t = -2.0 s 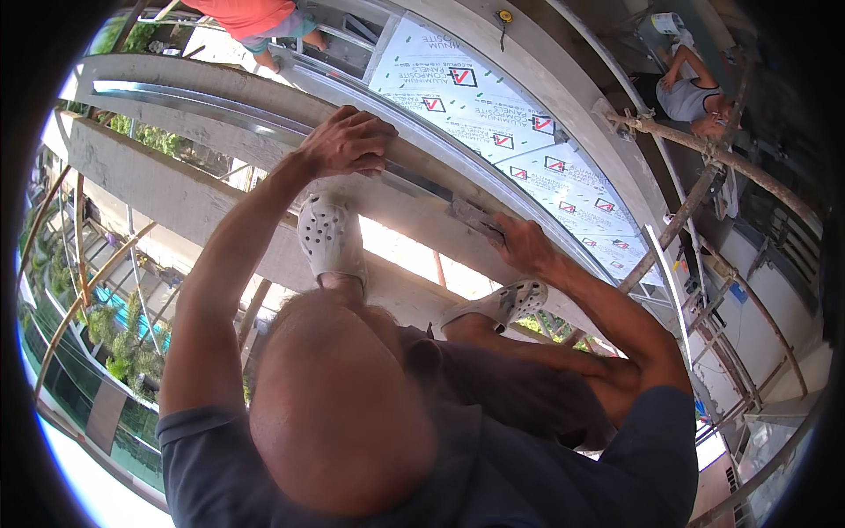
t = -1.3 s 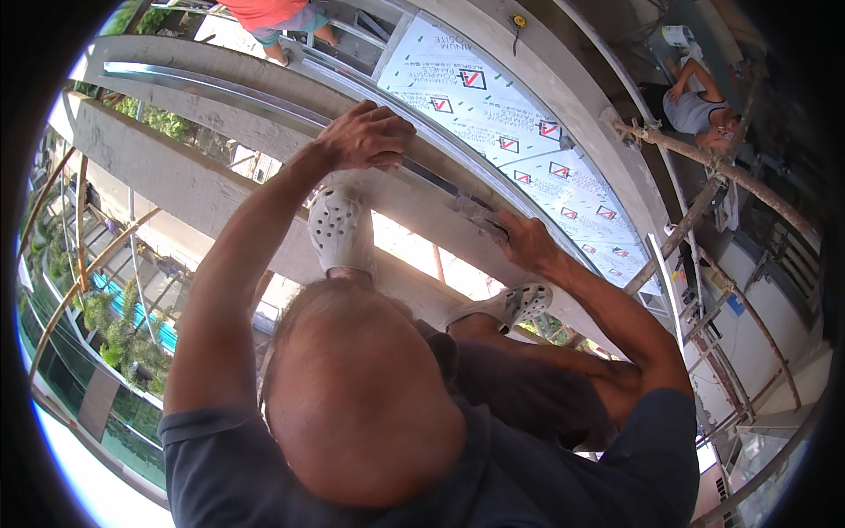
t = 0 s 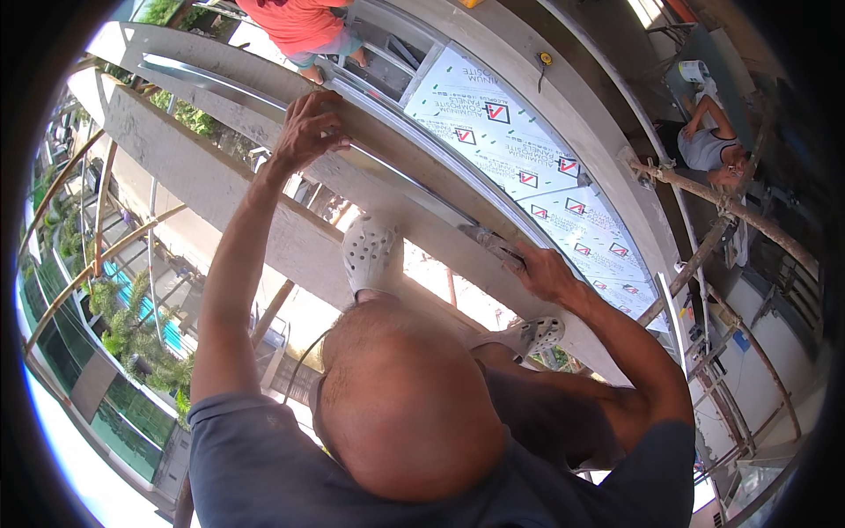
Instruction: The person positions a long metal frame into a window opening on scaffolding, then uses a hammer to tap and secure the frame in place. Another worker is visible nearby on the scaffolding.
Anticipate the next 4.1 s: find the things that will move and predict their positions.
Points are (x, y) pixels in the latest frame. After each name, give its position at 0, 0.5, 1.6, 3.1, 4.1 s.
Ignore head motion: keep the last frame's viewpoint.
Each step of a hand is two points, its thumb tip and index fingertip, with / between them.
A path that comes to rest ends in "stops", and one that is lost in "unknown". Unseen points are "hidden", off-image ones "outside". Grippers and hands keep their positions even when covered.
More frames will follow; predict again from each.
long shiny metal bar: (389, 169) (396, 165) (388, 161) (372, 147) (363, 142)
cement-covered hand trowel: (496, 246) (497, 240) (486, 239) (445, 203) (431, 189)
right hand: (510, 265)/(516, 247) (508, 260)/(507, 237) (494, 255)/(493, 233) (449, 223)/(454, 203) (432, 209)/(446, 189)

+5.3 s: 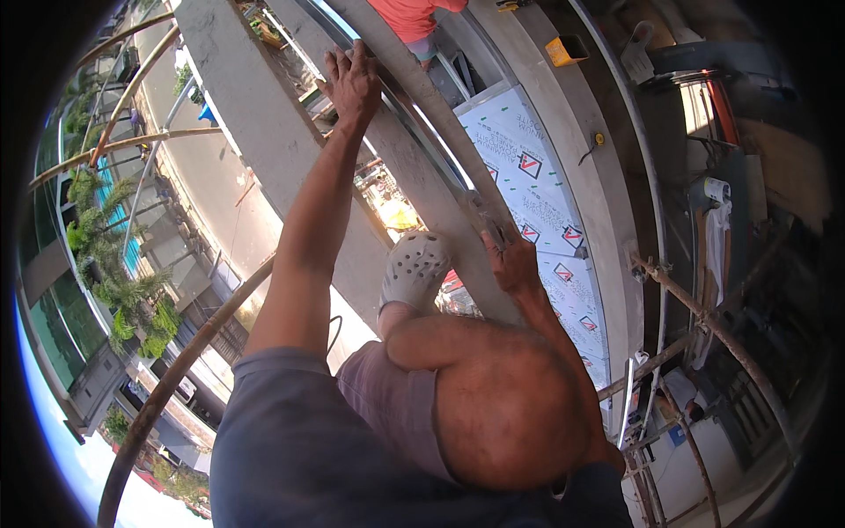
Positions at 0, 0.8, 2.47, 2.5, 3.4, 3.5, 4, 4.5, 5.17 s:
long shiny metal bar: (429, 143) hidden (434, 150) (434, 150) (437, 146) (437, 146) (434, 142) (439, 157) (436, 152)
cement-covered hand trowel: (487, 222) (484, 214) (487, 227) (479, 223) (483, 211) (480, 209) (468, 189) (479, 202) (465, 187)
right hand: (482, 235)/(495, 221) (481, 226)/(492, 219) (478, 234)/(490, 227) (477, 234)/(489, 227) (475, 226)/(485, 214) (472, 222)/(482, 212) (457, 199)/(468, 191) (470, 212)/(479, 204) (458, 192)/(469, 188)

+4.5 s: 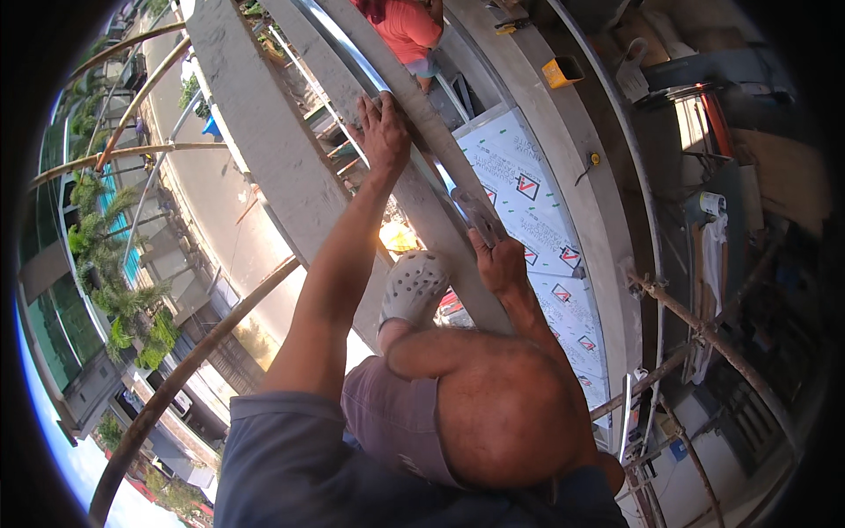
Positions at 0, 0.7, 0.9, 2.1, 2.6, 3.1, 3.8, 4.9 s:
cement-covered hand trowel: (478, 218) (465, 203) (467, 205) (476, 230) (467, 213) (460, 195) (447, 176) (471, 234)
left hand: (395, 112)/(382, 91) (398, 112)/(386, 92) (395, 111)/(382, 90) (386, 95)/(373, 74) stops
right hand: (470, 227)/(478, 219) (459, 208)/(469, 205) (462, 214)/(474, 213) (472, 243)/(482, 232) (461, 222)/(474, 217) (454, 203)/(467, 200) (443, 185)/(456, 190) (466, 243)/(477, 239)

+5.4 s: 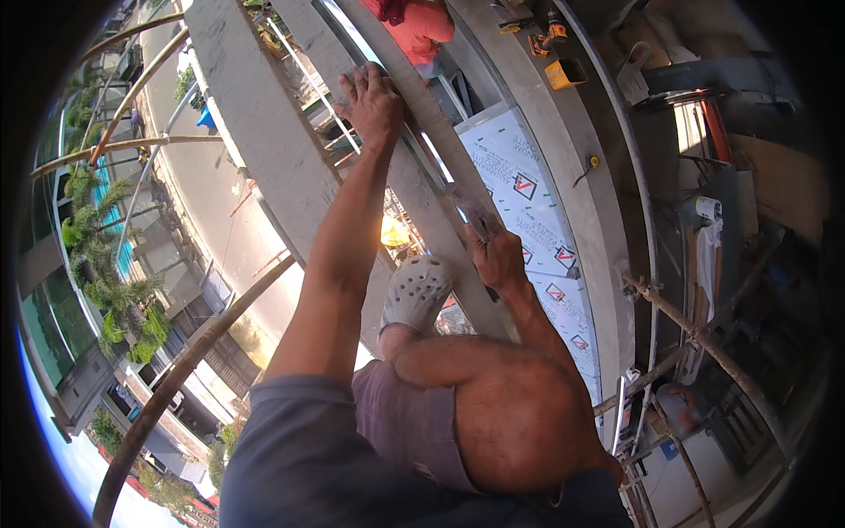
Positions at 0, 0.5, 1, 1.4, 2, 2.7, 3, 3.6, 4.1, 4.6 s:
long shiny metal bar: (444, 177) (440, 172) (438, 169) (437, 170) (450, 194) (445, 179) (446, 182) (447, 178) (450, 197) (448, 187)
cement-covered hand trowel: (475, 219) (468, 205) (459, 185) (455, 190) (479, 241) (469, 211) (457, 211) (464, 215) (482, 254) (469, 224)
left hand: (383, 80)/(367, 64) (383, 80)/(368, 64) (382, 79)/(367, 62) (385, 81)/(368, 64) (405, 110)/(387, 90) (385, 84)/(369, 68) (385, 82)/(368, 66) (386, 82)/(369, 66) (388, 88)/(369, 69) (377, 74)/(361, 58)
right hand: (464, 224)/(476, 214) (455, 206)/(468, 202) (448, 193)/(460, 190) (448, 197)/(462, 194) (476, 249)/(484, 237) (459, 217)/(472, 208) (450, 215)/(462, 209) (462, 227)/(470, 218) (483, 266)/(491, 251) (462, 229)/(475, 224)

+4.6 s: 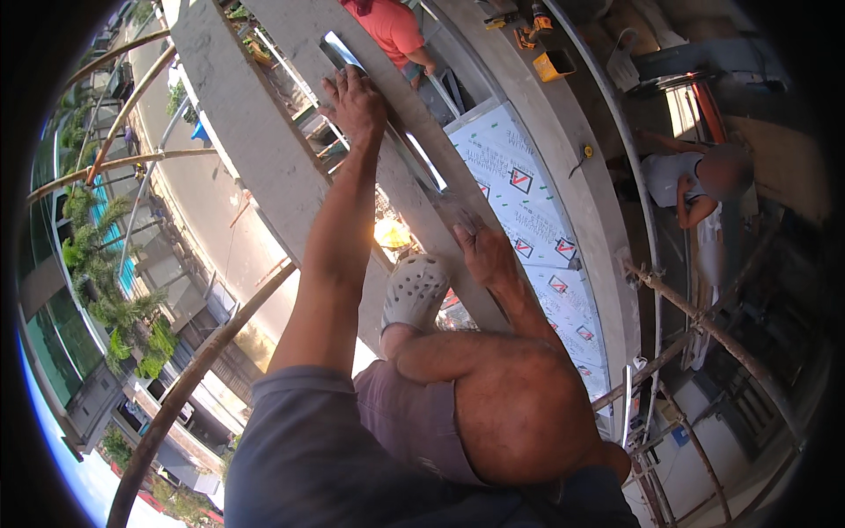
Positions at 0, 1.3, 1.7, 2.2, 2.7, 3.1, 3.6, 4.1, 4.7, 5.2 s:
cement-covered hand trowel: (462, 223) (456, 214) (431, 177) (444, 186) (427, 160) (452, 213) (455, 191) (431, 158) (431, 159) (422, 148)
left hand: (364, 81)/(347, 66) (364, 85)/(347, 69) (365, 82)/(347, 67) (366, 81)/(349, 65) (368, 82)/(352, 67) (374, 92)/(346, 76) (423, 165)/(410, 184) stops
right hand: (456, 229)/(468, 223) (448, 220)/(461, 213) (425, 180)/(437, 181) (435, 190)/(444, 192) (418, 170)/(435, 174) (447, 222)/(458, 221) (443, 213)/(453, 215) (436, 192)/(453, 192) (431, 186)/(450, 183) (426, 176)/(447, 175)

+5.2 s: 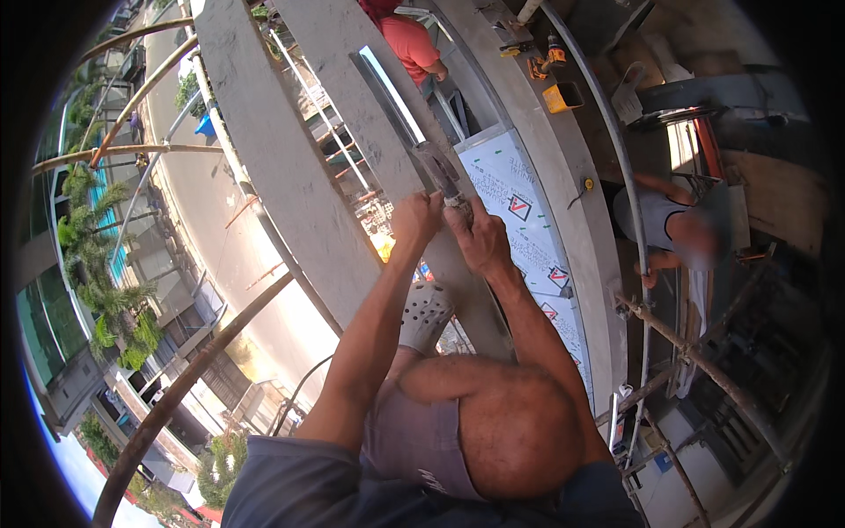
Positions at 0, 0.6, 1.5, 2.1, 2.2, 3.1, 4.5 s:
cement-covered hand trowel: (444, 178) (433, 148) (417, 124) (415, 109) (413, 107) (395, 76) (439, 147)
right hand: (446, 206)/(464, 206) (437, 178)/(455, 181) (420, 152)/(440, 159) (417, 136)/(438, 142) (417, 133)/(438, 139) (396, 101)/(417, 113) (438, 170)/(453, 178)

